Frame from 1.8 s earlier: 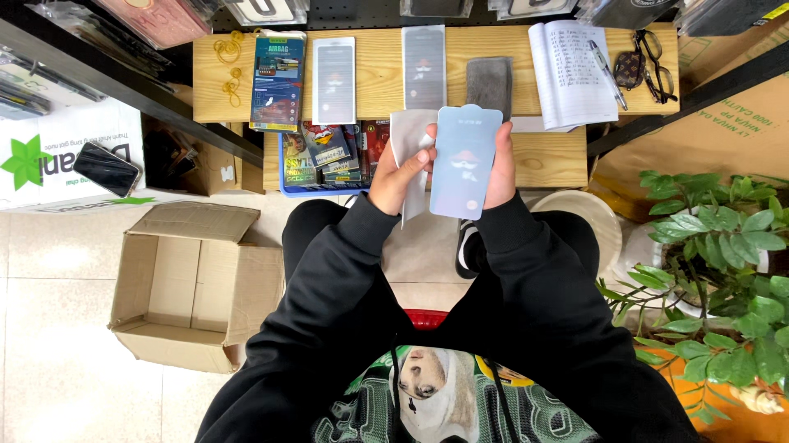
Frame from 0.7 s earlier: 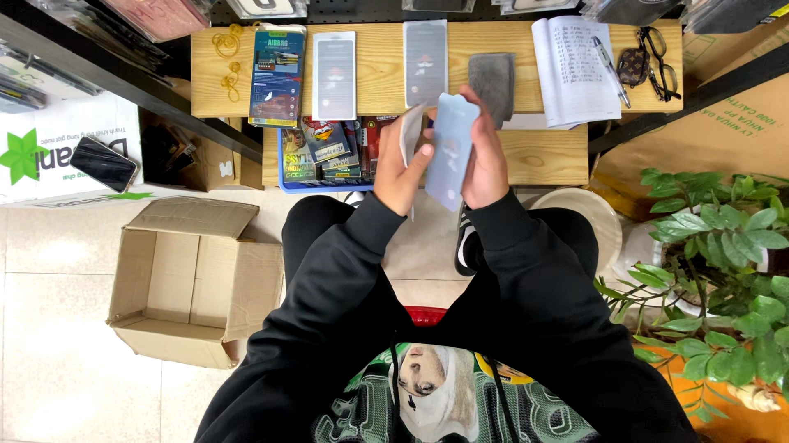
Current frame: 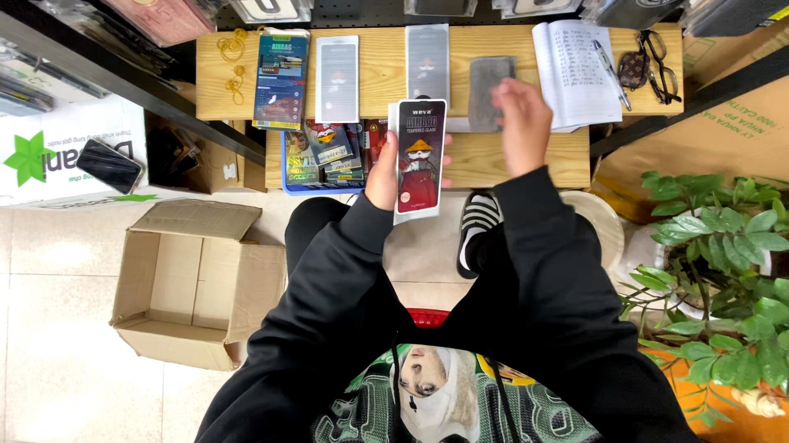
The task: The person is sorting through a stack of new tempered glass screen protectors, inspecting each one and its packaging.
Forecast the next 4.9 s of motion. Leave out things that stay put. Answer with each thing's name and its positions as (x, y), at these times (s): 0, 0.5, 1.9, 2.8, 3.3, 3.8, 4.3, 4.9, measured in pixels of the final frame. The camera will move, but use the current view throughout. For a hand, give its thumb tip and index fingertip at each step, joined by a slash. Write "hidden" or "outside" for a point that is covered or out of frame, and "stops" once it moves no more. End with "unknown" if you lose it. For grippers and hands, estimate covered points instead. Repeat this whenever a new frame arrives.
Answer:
tempered glass screen protector with cartoon backing: (419, 156) (420, 166) (431, 177) (424, 155) (433, 188) (425, 162) (418, 164) (389, 133)
translucent white sleeve: (413, 160) (417, 168) (425, 177) (412, 155) (416, 160) (420, 165) (409, 164) (375, 130)
gray cleaning cloth: (489, 91) (489, 91) (472, 145) (453, 160) (444, 150) (495, 133) (433, 142) (400, 201)
left hand: (389, 135)/(440, 129) (387, 140)/(445, 139) (425, 151)/(440, 134) (402, 138)/(424, 132) (424, 147)/(434, 134) (400, 133)/(440, 131) (406, 133)/(431, 132) (358, 110)/(404, 100)
right hand: (503, 90)/(500, 83) (500, 90)/(515, 79) (466, 131)/(491, 118) (448, 146)/(467, 148) (445, 147)/(451, 146) (496, 123)/(512, 122) (413, 160)/(409, 146) (397, 212)/(392, 202)

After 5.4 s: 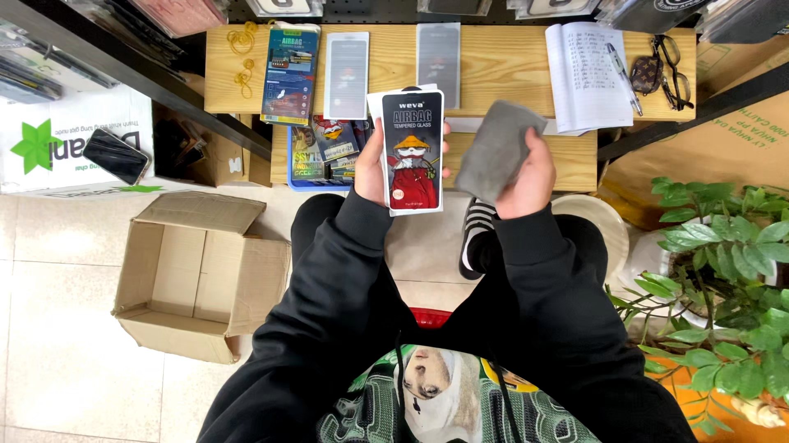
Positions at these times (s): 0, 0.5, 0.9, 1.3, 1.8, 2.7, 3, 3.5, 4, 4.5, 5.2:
tempered glass screen protector with cartoon backing: (413, 151) (441, 167) (434, 180) (416, 131) (388, 129) (386, 121) (385, 126) (380, 124) (390, 128) (396, 131) (431, 149)
translucent white sleeve: (404, 149) (431, 163) (418, 147) (401, 126) (372, 121) (372, 117) (372, 120) (367, 119) (377, 123) (385, 127) (416, 149)
gray cleaning cloth: (498, 150) (509, 118) (451, 135) (416, 175) (398, 209) (405, 190) (410, 191) (427, 185) (466, 161) (462, 170) (416, 185)
left hand: (382, 115)/(432, 114) (426, 130)/(437, 128) (431, 139)/(453, 130) (386, 118)/(427, 106) (349, 105)/(404, 85) (347, 107)/(402, 88) (347, 109)/(404, 91) (340, 103)/(394, 81) (349, 105)/(406, 84) (360, 106)/(408, 89) (403, 120)/(454, 126)
right hand: (522, 128)/(516, 121) (505, 138)/(509, 120) (453, 156)/(438, 137) (412, 193)/(400, 177) (426, 211)/(406, 199) (402, 196)/(388, 198) (404, 198)/(398, 196) (436, 183)/(419, 189) (469, 158)/(469, 147) (470, 160)/(476, 148) (422, 177)/(420, 166)

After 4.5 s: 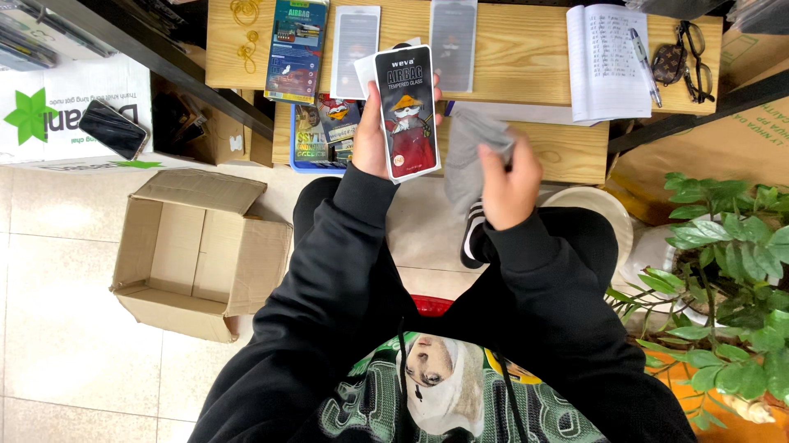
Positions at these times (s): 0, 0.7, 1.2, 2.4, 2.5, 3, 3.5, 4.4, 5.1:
tempered glass screen protector with cartoon backing: (408, 113) (443, 133) (446, 166) (443, 164) (439, 158) (406, 106) (404, 113) (437, 140) (443, 145)
translucent white sleeve: (397, 108) (427, 133) (438, 159) (431, 154) (429, 150) (393, 99) (391, 105) (424, 136) (430, 141)
gray cleaning cloth: (475, 158) (429, 171) (471, 137) (480, 120) (476, 129) (433, 174) (512, 147) (521, 74) (529, 67)
left hand: (371, 85)/(422, 68) (415, 102)/(468, 110) (437, 124)/(456, 125) (435, 117)/(457, 117) (432, 115)/(456, 114) (371, 85)/(424, 68) (364, 86)/(423, 68) (400, 110)/(465, 107) (411, 108)/(464, 111)
right hand: (485, 147)/(491, 135) (433, 163)/(432, 152) (479, 126)/(480, 118) (455, 136)/(454, 115) (449, 146)/(443, 127) (427, 189)/(409, 178) (537, 118)/(529, 105) (523, 73)/(529, 51) (505, 74)/(513, 62)

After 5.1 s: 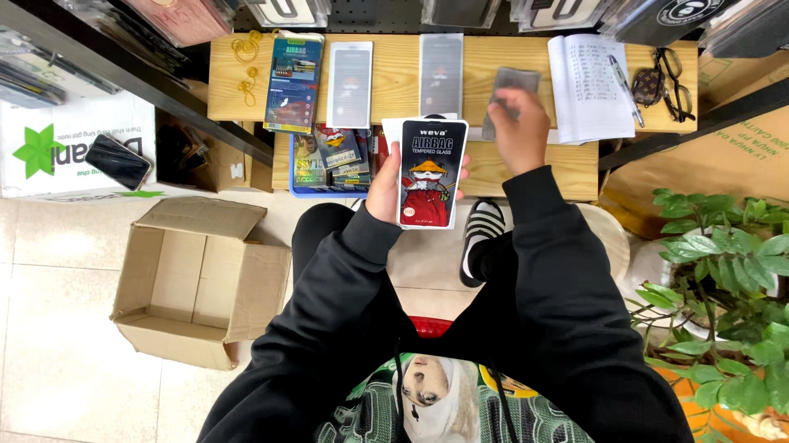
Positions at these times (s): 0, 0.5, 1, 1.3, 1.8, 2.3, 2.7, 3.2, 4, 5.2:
tempered glass screen protector with cartoon backing: (432, 174) (431, 172) (431, 170) (432, 173) (434, 169) (442, 169) (478, 172) (510, 188) (523, 150) (467, 146)
translucent white sleeve: (419, 170) (421, 168) (421, 167) (421, 170) (424, 164) (432, 158) (434, 159) (434, 157) (435, 154) (446, 159)
left hand: (400, 140)/(451, 140) (398, 135)/(452, 138) (402, 140)/(448, 138) (399, 144)/(445, 141) (408, 141)/(450, 141) (438, 155)/(448, 131) (426, 153)/(442, 132) (427, 149)/(440, 164) (435, 156)/(432, 151) (446, 166)/(447, 164)
right hand: (490, 103)/(497, 93) (481, 126)/(479, 115) (467, 155)/(458, 151) (464, 158)/(454, 157) (473, 149)/(461, 141) (457, 155)/(479, 111) (506, 145)/(486, 105) (563, 158)/(488, 123) (586, 121)/(557, 84) (490, 136)/(505, 104)

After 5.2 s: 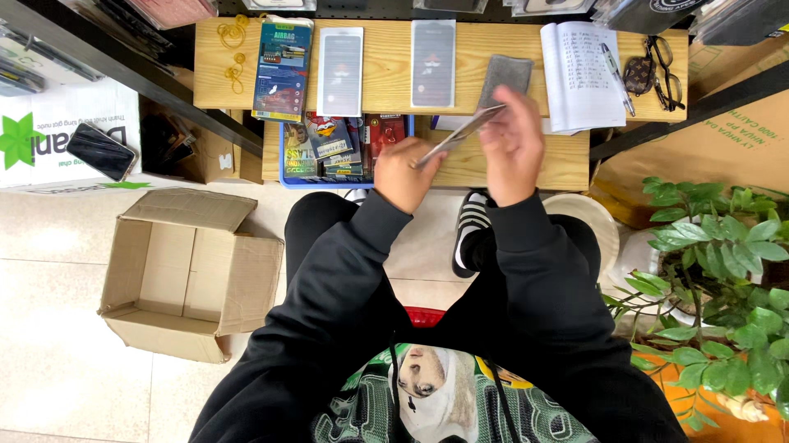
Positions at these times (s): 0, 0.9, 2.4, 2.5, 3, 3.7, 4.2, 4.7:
tempered glass screen protector with cartoon backing: (462, 134) (413, 139) (437, 122) (437, 120) (430, 122) (441, 130) (433, 127) (434, 124)
translucent white sleeve: (441, 148) (413, 139) (437, 122) (437, 120) (430, 122) (441, 130) (433, 127) (434, 124)
left hand: (441, 155)/(442, 152) (386, 111)/(389, 102) (397, 121)/(390, 97) (395, 120)/(392, 101) (387, 119)/(385, 104) (429, 134)/(399, 122) (411, 123)/(392, 118) (397, 123)/(387, 118)
right hand: (486, 123)/(502, 90) (432, 178)/(432, 164) (468, 124)/(476, 122) (473, 125)/(479, 123) (460, 130)/(465, 115) (440, 139)/(474, 123) (455, 128)/(468, 126) (469, 128)/(476, 138)

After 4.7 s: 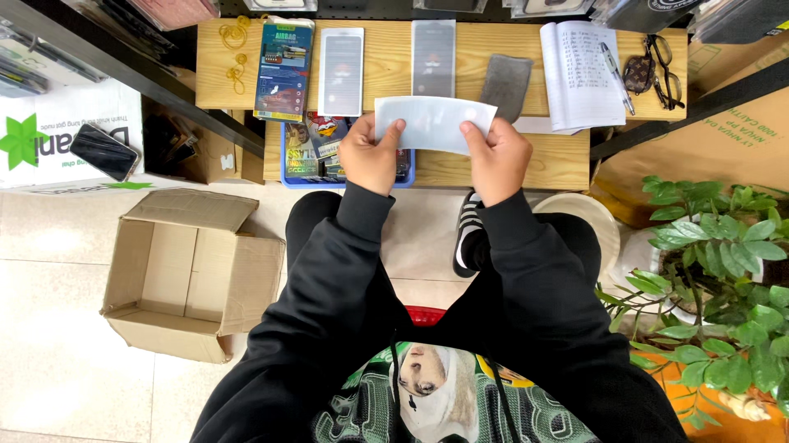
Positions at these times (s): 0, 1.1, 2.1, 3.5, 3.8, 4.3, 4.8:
tempered glass screen protector with cartoon backing: (434, 124) (432, 73) (434, 59) hidden hidden (450, 15) (450, 15)
translucent white sleeve: (434, 124) (432, 73) (434, 59) hidden hidden (450, 15) (450, 15)
screen protector in white sleeve: (340, 71) (340, 71) (340, 71) (445, 81) (432, 75) (416, 72) (429, 93)
left hand: (397, 123)/(387, 118) (416, 140)/(417, 129) (373, 114)/(369, 112) (421, 89)/(426, 89) (412, 69)/(420, 58) (401, 34)/(437, 50) (397, 85)/(450, 94)
right hand: (469, 128)/(476, 138) (436, 118)/(439, 99) (411, 111)/(434, 80) (457, 116)/(447, 119) (440, 114)/(429, 127) (425, 129)/(424, 138) (478, 116)/(463, 117)

